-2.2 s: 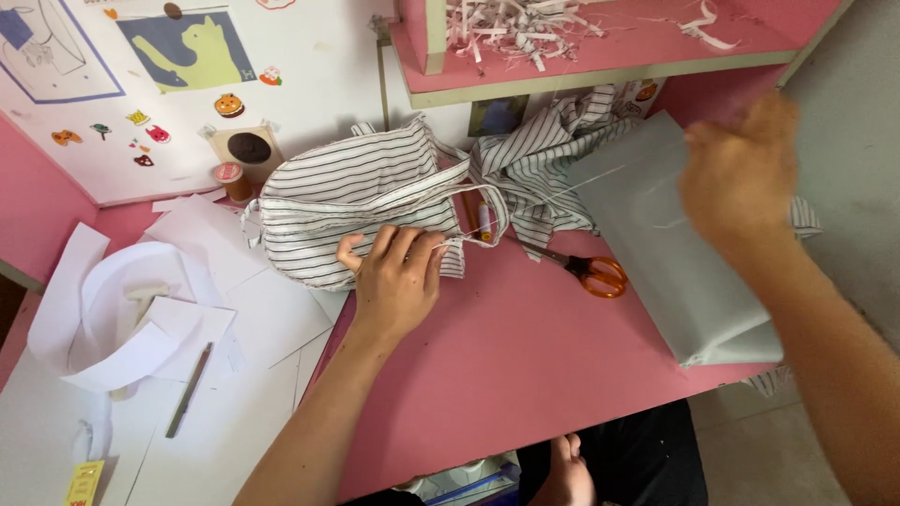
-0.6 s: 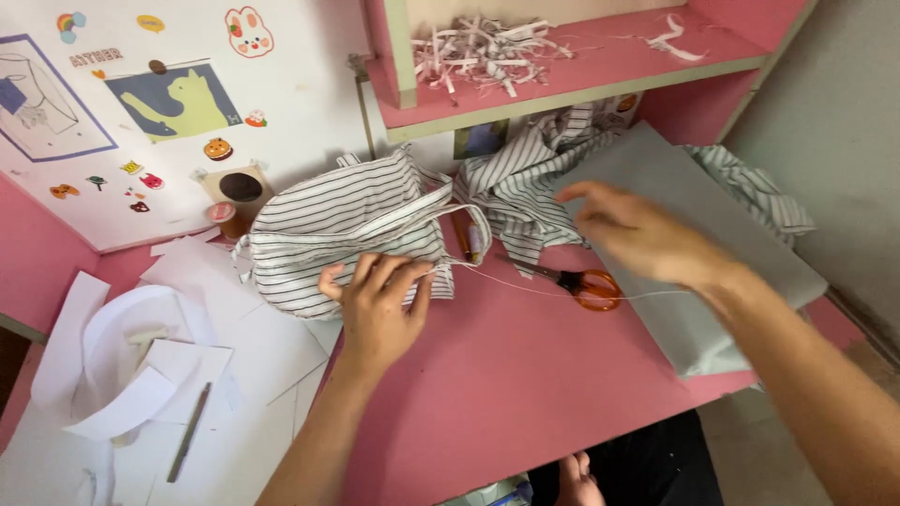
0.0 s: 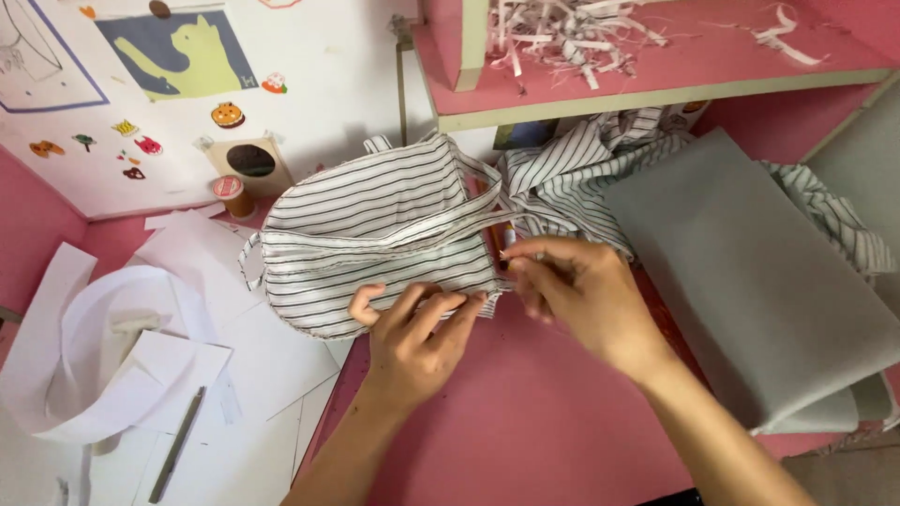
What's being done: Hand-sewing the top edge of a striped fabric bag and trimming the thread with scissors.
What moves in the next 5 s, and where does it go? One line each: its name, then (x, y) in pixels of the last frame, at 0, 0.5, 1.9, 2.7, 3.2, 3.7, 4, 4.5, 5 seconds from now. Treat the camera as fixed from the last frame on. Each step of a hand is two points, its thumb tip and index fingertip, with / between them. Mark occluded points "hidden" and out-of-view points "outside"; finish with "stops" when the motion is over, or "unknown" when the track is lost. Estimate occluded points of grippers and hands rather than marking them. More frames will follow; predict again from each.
striped fabric bag: (374, 239) (377, 241) (383, 252) (391, 251) (388, 252) (383, 254) (384, 256) (367, 257) (375, 258)
needle with white thread: (502, 259) (491, 313) (494, 308) (507, 307) (505, 305) (508, 300) (540, 286) (495, 267) (500, 292)
left hand: (481, 297)/(485, 303) (470, 290)/(477, 296) (454, 302)/(483, 301) (486, 302)/(505, 306) (484, 304)/(498, 304) (471, 299)/(490, 302) (479, 302)/(492, 313) (464, 301)/(473, 295) (475, 306)/(479, 312)
right hand: (522, 268)/(502, 263) (499, 322)/(489, 326) (500, 310)/(489, 322) (514, 315)/(496, 322) (515, 313)/(500, 319) (520, 305)/(505, 301) (549, 285)/(542, 275) (502, 273)/(497, 274) (506, 287)/(506, 279)

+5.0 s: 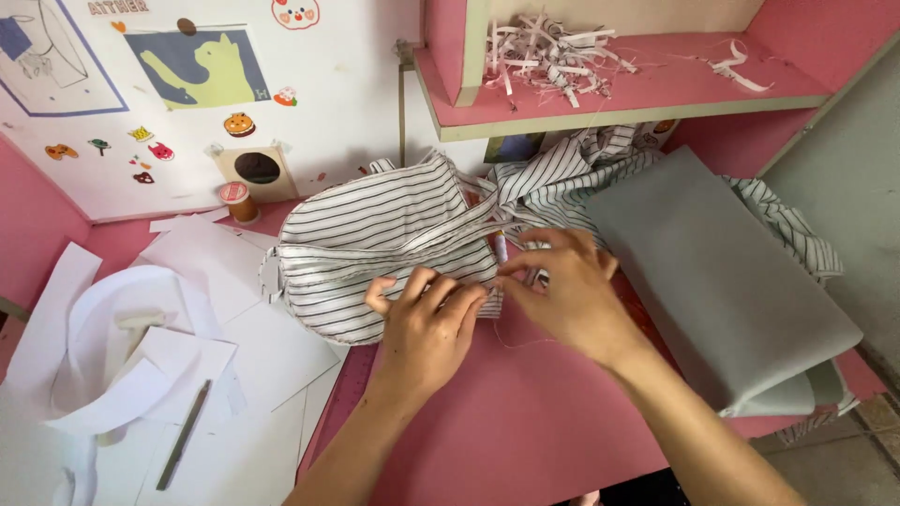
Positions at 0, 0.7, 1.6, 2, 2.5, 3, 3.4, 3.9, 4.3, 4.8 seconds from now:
needle with white thread: (498, 281) (572, 304) (492, 351) (484, 402) (488, 352) (478, 363) (491, 356) (492, 361) (472, 356) (462, 347)
left hand: (475, 294)/(479, 298) (480, 290)/(479, 298) (471, 292)/(478, 291) (488, 298)/(489, 299) (493, 300)/(499, 301) (488, 295)/(493, 297) (490, 292)/(495, 294) (486, 289)/(491, 299) stops
right hand: (503, 276)/(502, 270) (650, 238)/(654, 261) (494, 322)/(482, 318) (502, 455)/(473, 453) (500, 300)/(503, 292) (494, 320)/(489, 321) (506, 350)/(498, 355) (549, 358)/(534, 339) (526, 346)/(524, 318) (496, 312)/(495, 291)

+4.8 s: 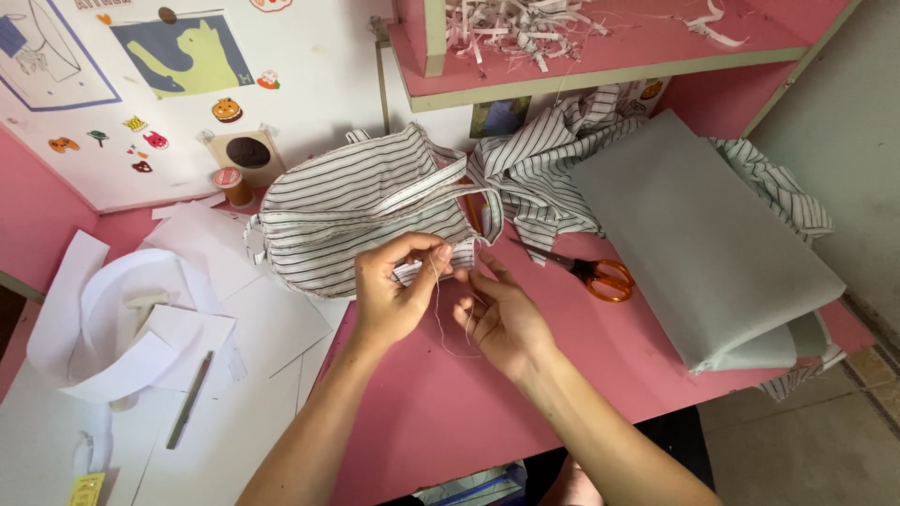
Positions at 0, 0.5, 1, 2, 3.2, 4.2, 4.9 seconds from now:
striped fabric bag: (366, 214) (366, 214) (366, 214) (366, 214) (388, 230) (386, 232) (386, 237)
needle with white thread: (439, 306) (471, 316) (546, 303) (515, 381) (509, 350) (506, 278) (495, 279)
left hand: (450, 244)/(456, 257) (451, 246)/(456, 255) (455, 254)/(458, 260) (544, 418)/(552, 425) (494, 273)/(488, 277) (483, 272)/(486, 269) (483, 273)/(485, 273)
right hand: (473, 274)/(475, 256) (559, 257)/(555, 248) (683, 324)/(683, 341) (582, 477)/(575, 481) (515, 307)/(504, 311) (515, 287)/(497, 292) (507, 290)/(482, 293)

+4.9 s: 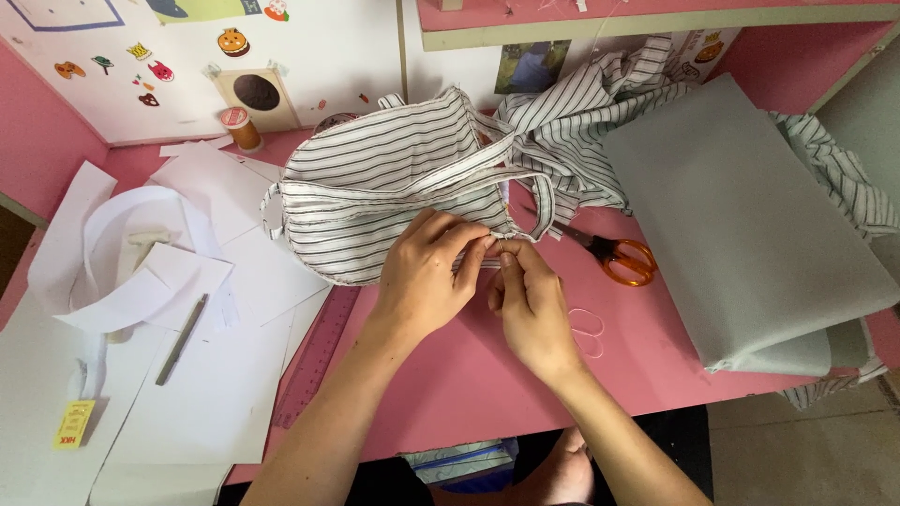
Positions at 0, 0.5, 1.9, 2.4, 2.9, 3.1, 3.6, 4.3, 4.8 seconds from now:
needle with white thread: (496, 245) (501, 246) (504, 254) (505, 257) (506, 258) (515, 243) (508, 267) (509, 257) (504, 250)
left hand: (483, 236)/(485, 236) (485, 237)/(489, 242) (486, 248)/(496, 251) (491, 252)/(497, 261) (505, 244)/(513, 234) (498, 242)/(503, 237) (486, 234)/(491, 234) (473, 219)/(479, 191) (455, 213)/(433, 210)
right hand: (509, 257)/(481, 258) (510, 252)/(487, 259) (509, 260)/(488, 267) (514, 261)/(489, 273) (511, 266)/(498, 266) (551, 237)/(536, 223) (532, 237)/(504, 233) (528, 241)/(512, 239) (529, 244)/(513, 241)

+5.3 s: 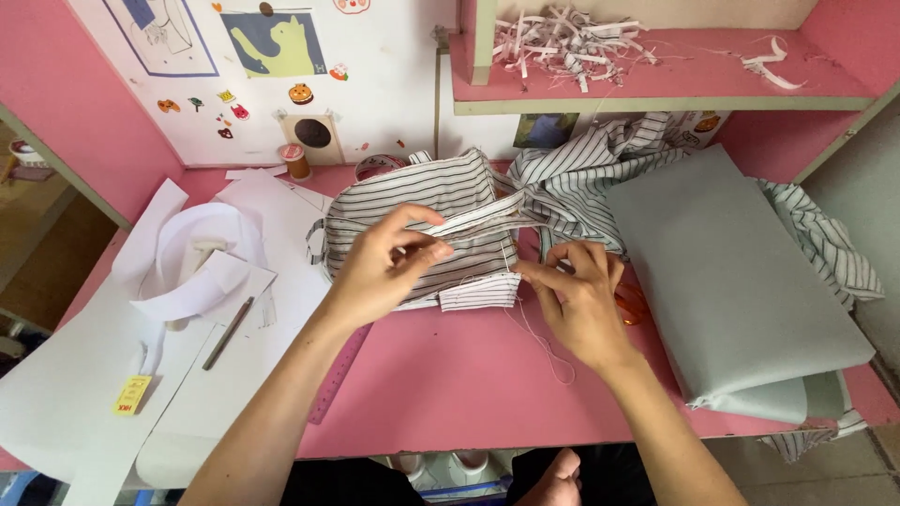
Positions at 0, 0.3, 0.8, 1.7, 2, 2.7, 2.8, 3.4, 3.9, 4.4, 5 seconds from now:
orange-handled scissors: (626, 299) (612, 298) (593, 296) (569, 335) (549, 324) (618, 285) (619, 294) (604, 303) (609, 309) (616, 316) (616, 316)
needle with white thread: (510, 281) (522, 308) (521, 313) (526, 329) (526, 335) (545, 338) (545, 338) (545, 338) (545, 338) (539, 320) (539, 307)
left hand: (444, 255)/(442, 228) (464, 282)/(468, 278) (449, 263)/(459, 268) (450, 262)/(453, 275) (451, 267)/(454, 277) (442, 261)/(445, 270) (492, 208)/(497, 217) (502, 34)/(536, 35) (505, 249)/(500, 244) (509, 259)/(513, 267) (421, 169)/(434, 176)
right hand: (533, 276)/(516, 272) (568, 262)/(559, 245) (606, 302)/(590, 276) (589, 350)/(569, 304) (577, 331)/(538, 297) (626, 305)/(606, 276) (624, 307)/(594, 277) (626, 315)/(608, 310) (562, 286)/(550, 284) (530, 274)/(518, 265) (548, 273)/(536, 267)

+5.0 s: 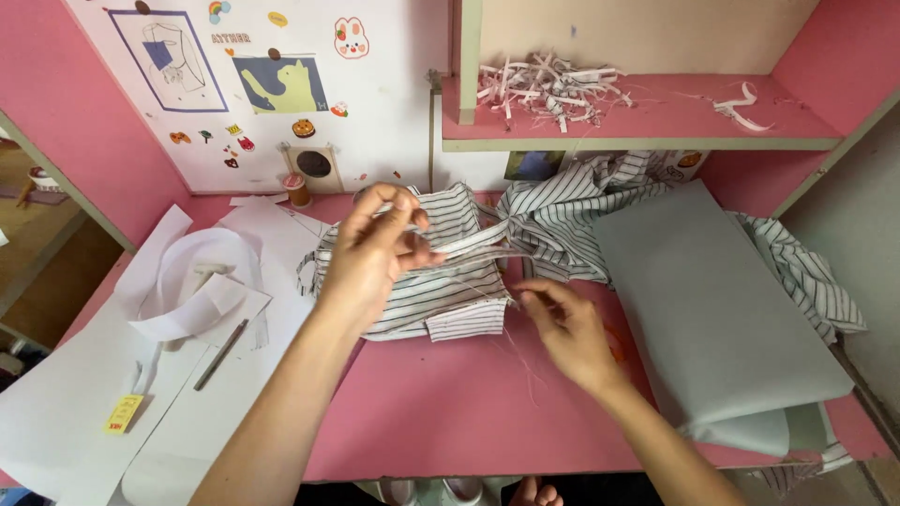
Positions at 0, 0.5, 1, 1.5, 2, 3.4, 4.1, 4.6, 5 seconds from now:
needle with white thread: (513, 330) (492, 335) (484, 312) (511, 342) (538, 368) (562, 424) (529, 401) (509, 402) (529, 428)
left hand: (404, 200)/(415, 207) (355, 201)/(371, 208) (362, 225)/(374, 231) (425, 257)/(436, 261) (516, 346)/(521, 349) (547, 393)/(543, 382) (525, 455)/(540, 447) (505, 366)/(513, 364) (505, 383)/(517, 391)
right hand: (528, 298)/(516, 292) (512, 323)/(501, 340) (507, 309)/(508, 304) (543, 339)/(525, 344) (556, 411)/(530, 376) (628, 430)/(602, 427) (534, 417)/(523, 420) (517, 426)/(514, 431) (495, 340)/(491, 338)

